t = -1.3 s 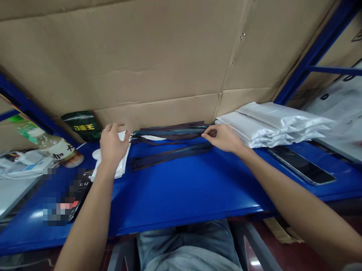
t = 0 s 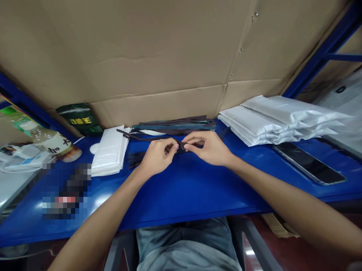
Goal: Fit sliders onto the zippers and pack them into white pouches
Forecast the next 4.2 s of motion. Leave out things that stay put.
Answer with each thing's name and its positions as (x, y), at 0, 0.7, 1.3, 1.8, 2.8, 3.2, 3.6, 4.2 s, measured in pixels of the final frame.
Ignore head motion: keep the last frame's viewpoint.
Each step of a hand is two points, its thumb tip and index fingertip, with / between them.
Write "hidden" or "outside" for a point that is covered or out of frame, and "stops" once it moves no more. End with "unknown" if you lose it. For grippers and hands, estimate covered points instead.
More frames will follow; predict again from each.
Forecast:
bundle of dark zippers: (178, 151) (178, 151) (178, 151) (179, 149) (191, 137) (199, 131) (215, 133) (197, 151)
left hand: (179, 147)/(180, 151) (128, 157)/(124, 164) (138, 150)/(126, 157) (177, 149)/(178, 142) (178, 146)/(180, 144) (194, 136)/(194, 134) (177, 108)/(182, 117) (171, 108)/(171, 120)
right hand: (185, 148)/(182, 145) (229, 134)/(225, 130) (217, 130)/(221, 126) (187, 148)/(182, 144) (192, 143)/(190, 138) (192, 137)/(190, 139) (175, 145)/(177, 154) (178, 141)/(175, 158)

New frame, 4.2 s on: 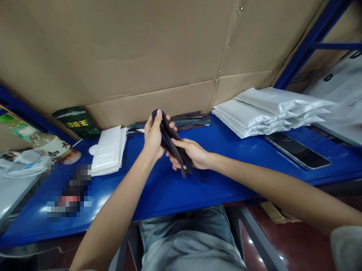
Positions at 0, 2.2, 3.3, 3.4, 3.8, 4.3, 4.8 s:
bundle of dark zippers: (173, 143) (157, 147) (164, 143) (163, 144) (183, 157) (202, 163) (194, 160)
white padded pouch: (108, 148) (108, 148) (108, 148) (103, 150) (143, 141) (152, 155) (150, 156)
left hand: (161, 106)/(163, 118) (138, 114)/(147, 126) (101, 167)/(105, 165) (108, 164)/(111, 163) (155, 151)/(156, 152) (170, 175)/(174, 145) (175, 171)/(172, 151)
right hand: (171, 138)/(170, 154) (182, 130)/(179, 113) (171, 153)/(178, 156) (171, 154)/(179, 157) (200, 167)/(202, 165) (216, 171)/(225, 170) (202, 166)/(210, 165)

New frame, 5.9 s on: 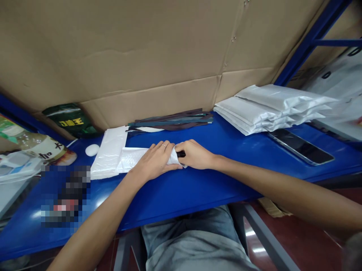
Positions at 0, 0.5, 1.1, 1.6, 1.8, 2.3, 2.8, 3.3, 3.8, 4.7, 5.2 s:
white padded pouch: (152, 159) (152, 156) (151, 157) (154, 156) (155, 156) (154, 155) (157, 154) (157, 154) (146, 159) (148, 156) hidden
left hand: (182, 166)/(175, 148) (173, 165)/(168, 144) (173, 164)/(171, 148) (174, 160)/(178, 149) (175, 163)/(180, 148) (174, 155)/(179, 146) (172, 151)/(173, 149) (176, 155)/(176, 142) (175, 156)/(173, 141) (169, 158)/(176, 155) (181, 128)/(175, 110)
right hand: (180, 158)/(181, 162) (187, 159)/(182, 156) (179, 161)/(180, 156) (176, 159)/(179, 156) (180, 155)/(181, 153) (180, 151)/(180, 150) (182, 147)/(185, 145) (178, 152)/(187, 155) (177, 154)/(176, 152) (183, 153)/(174, 154) (228, 71)/(224, 68)

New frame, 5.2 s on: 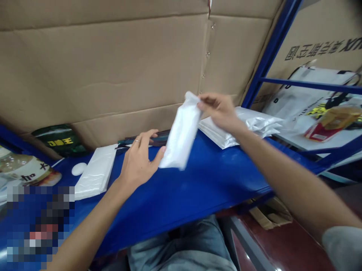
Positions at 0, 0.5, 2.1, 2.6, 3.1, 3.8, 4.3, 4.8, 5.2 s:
white padded pouch: (182, 132) (223, 123) (221, 125) stops
brown zipper: hidden hidden hidden hidden hidden (162, 139) (162, 143) (162, 146) (159, 153)
left hand: (163, 147)/(158, 133) (163, 164)/(163, 169) (168, 174)/(165, 179) (169, 177)/(166, 180) (124, 141)/(127, 141) (131, 142)/(131, 142) (144, 147)/(144, 150) (158, 162)/(160, 163) (156, 164)/(156, 169)
right hand: (196, 105)/(194, 102) (207, 114)/(203, 118) unknown

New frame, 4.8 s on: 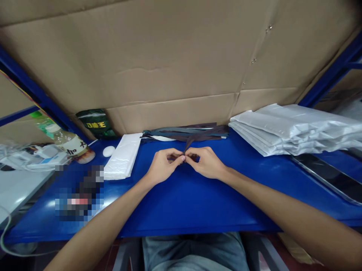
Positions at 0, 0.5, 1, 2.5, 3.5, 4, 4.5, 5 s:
brown zipper: (191, 140) (187, 146) (179, 133) (189, 149) (191, 154) stops
gray-blue zipper: hidden hidden hidden (183, 134) (186, 130) (183, 136) (182, 142) (191, 138)
left hand: (185, 157)/(185, 158) (181, 158)/(180, 163) unknown
right hand: (186, 157)/(186, 162) (187, 158)/(189, 161) (226, 130)/(226, 133) (240, 139)/(235, 137) (186, 170)/(179, 157) (183, 156)/(186, 160) (184, 160)/(185, 160) (194, 146)/(194, 149)

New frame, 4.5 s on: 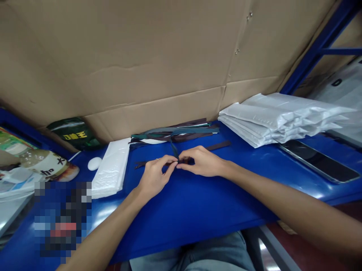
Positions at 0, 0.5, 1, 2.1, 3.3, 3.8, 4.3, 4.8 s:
gray-blue zipper: (174, 146) (182, 141) (172, 134) (176, 137) (181, 157) stops
brown zipper: hidden hidden hidden hidden (176, 142) (176, 142) (173, 141) (191, 144)
left hand: (176, 163)/(178, 162) (166, 154)/(167, 154) (125, 141)/(123, 136) (128, 157)/(128, 159) (135, 152)/(134, 153) (145, 143)/(146, 141) (151, 137)/(153, 137) (180, 162)/(182, 159)
right hand: (178, 166)/(179, 165) (186, 150)/(187, 152) (216, 125)/(216, 128) (225, 125)/(226, 123) unknown

